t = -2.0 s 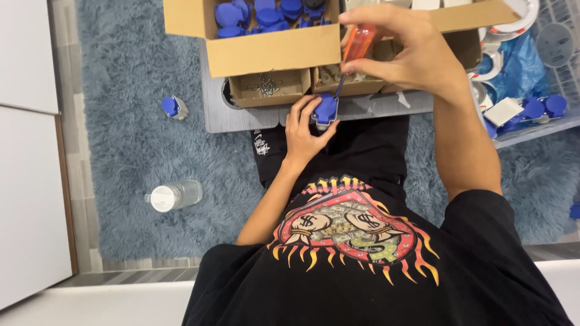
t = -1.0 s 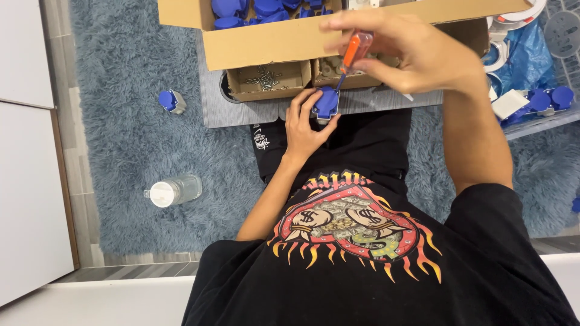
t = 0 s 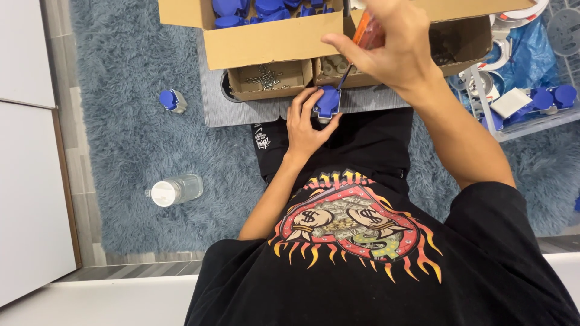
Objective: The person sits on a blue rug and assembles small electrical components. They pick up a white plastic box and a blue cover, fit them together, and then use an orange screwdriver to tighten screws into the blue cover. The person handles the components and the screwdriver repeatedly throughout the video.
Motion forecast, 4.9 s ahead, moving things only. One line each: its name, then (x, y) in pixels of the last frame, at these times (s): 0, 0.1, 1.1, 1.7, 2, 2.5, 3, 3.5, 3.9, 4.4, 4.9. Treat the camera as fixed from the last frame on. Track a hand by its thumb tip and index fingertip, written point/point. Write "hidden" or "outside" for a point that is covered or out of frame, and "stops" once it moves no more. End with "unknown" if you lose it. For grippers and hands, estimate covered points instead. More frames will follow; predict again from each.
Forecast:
orange-handled screwdriver: (360, 43) (359, 43) (357, 46) (355, 55) (358, 51) (358, 55) (356, 56) (360, 51) (356, 52) (361, 56) (363, 56)
right hand: (326, 40)/outside (327, 46)/(351, 1) (327, 55)/(352, 10) (359, 57)/(342, 16) (332, 56)/(348, 21) (348, 66)/(349, 26) (344, 63)/(346, 26) (333, 56)/(355, 13) (353, 61)/(348, 23) (337, 43)/(357, 18) (358, 66)/(353, 26)

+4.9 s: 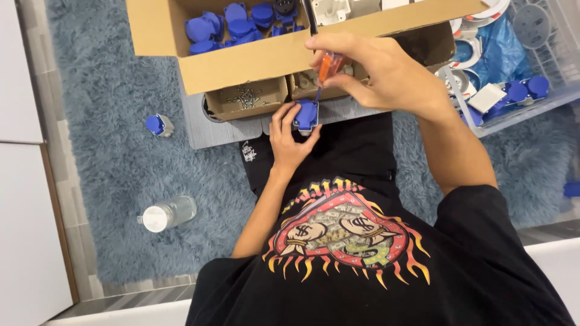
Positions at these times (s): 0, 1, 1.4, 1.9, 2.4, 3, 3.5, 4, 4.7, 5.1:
orange-handled screwdriver: (326, 71) (325, 72) (315, 83) (288, 86) (311, 91) (355, 113) (369, 126) (370, 128) (355, 115) (347, 82)
small metal screw: hidden hidden hidden hidden (245, 83) (263, 117) (282, 137) (287, 142) (301, 154) (299, 119)
left hand: (319, 124)/(297, 106) (317, 122)/(298, 104) (319, 123)/(298, 104) (321, 124)/(297, 104) (299, 143)/(276, 125) (265, 133)/(258, 115) (283, 142)/(280, 135) (288, 148)/(285, 142) (310, 146)/(301, 130) (317, 133)/(299, 108)
right hand: (324, 80)/(311, 44) (341, 50)/(346, 24) (335, 73)/(354, 58) (285, 90)/(302, 80) (317, 96)/(341, 86) (385, 109)/(405, 100) (399, 121)/(418, 112) (402, 124)/(419, 111) (373, 100)/(392, 70) (365, 67)/(384, 34)

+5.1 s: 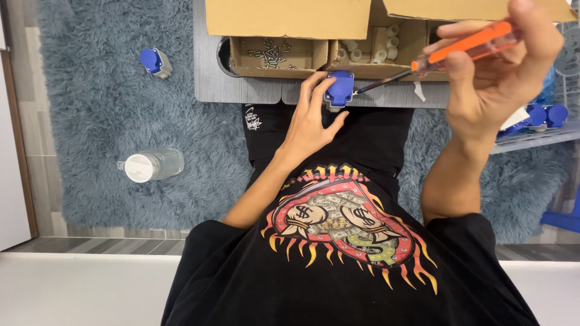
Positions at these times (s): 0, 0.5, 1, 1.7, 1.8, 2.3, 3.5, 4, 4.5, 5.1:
orange-handled screwdriver: (430, 62) (412, 66) (421, 60) (412, 68) (411, 67) (418, 63) (415, 69) (407, 75) (412, 71) (406, 76)
right hand: (457, 49)/(514, 11) (424, 64)/(471, 11) (393, 46)/(463, 7) (401, 78)/(436, 21) (392, 70)/(435, 20) (379, 71)/(430, 21) (366, 81)/(430, 20) (413, 86)/(420, 35) (373, 60)/(416, 31) (421, 78)/(410, 43)

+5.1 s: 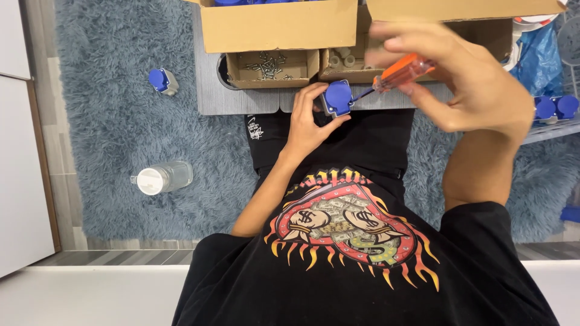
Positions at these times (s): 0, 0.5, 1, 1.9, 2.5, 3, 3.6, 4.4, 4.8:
orange-handled screwdriver: (390, 78) (393, 73) (390, 77) (397, 76) (413, 85) (420, 76) (473, 75) (389, 141) (389, 150)
white socket box with blue cover: (337, 98) (337, 98) (337, 98) (337, 99) (340, 99) (339, 98) (339, 99) (387, 107) (427, 103)
left hand: (348, 117)/(327, 87) (348, 117)/(327, 87) (348, 117)/(328, 87) (347, 117)/(327, 88) (350, 117)/(329, 88) (349, 117)/(329, 88) (353, 115)/(327, 91) (389, 130)/(376, 86) (423, 131)/(422, 80)
right hand: (406, 79)/(389, 46) (363, 75)/(394, 36) (378, 78)/(385, 44) (342, 96)/(396, 38) (381, 103)/(379, 69) (361, 100)/(374, 55) (379, 74)/(435, 43) (385, 150)/(390, 143) (376, 158)/(377, 154)

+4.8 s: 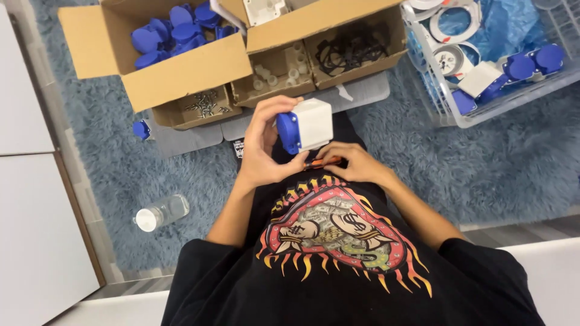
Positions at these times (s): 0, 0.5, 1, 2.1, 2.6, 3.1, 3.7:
orange-handled screwdriver: (317, 164) (253, 179) (253, 179) (253, 179) (253, 179) hidden hidden
white socket box with blue cover: (304, 127) (282, 146) (250, 155) (249, 151) (240, 156) (257, 157) (242, 158)
left hand: (312, 153)/(291, 108) (273, 168)/(263, 146) (246, 179)/(236, 127) (252, 175)/(237, 125) (245, 170)/(228, 127) (260, 189)/(225, 137) (243, 167)/(233, 132)
right hand: (324, 168)/(323, 164) (314, 142)/(295, 121) (264, 172)/(262, 138) (256, 175)/(254, 142) (253, 179)/(254, 138) (265, 164)/(261, 135) (262, 172)/(249, 162)

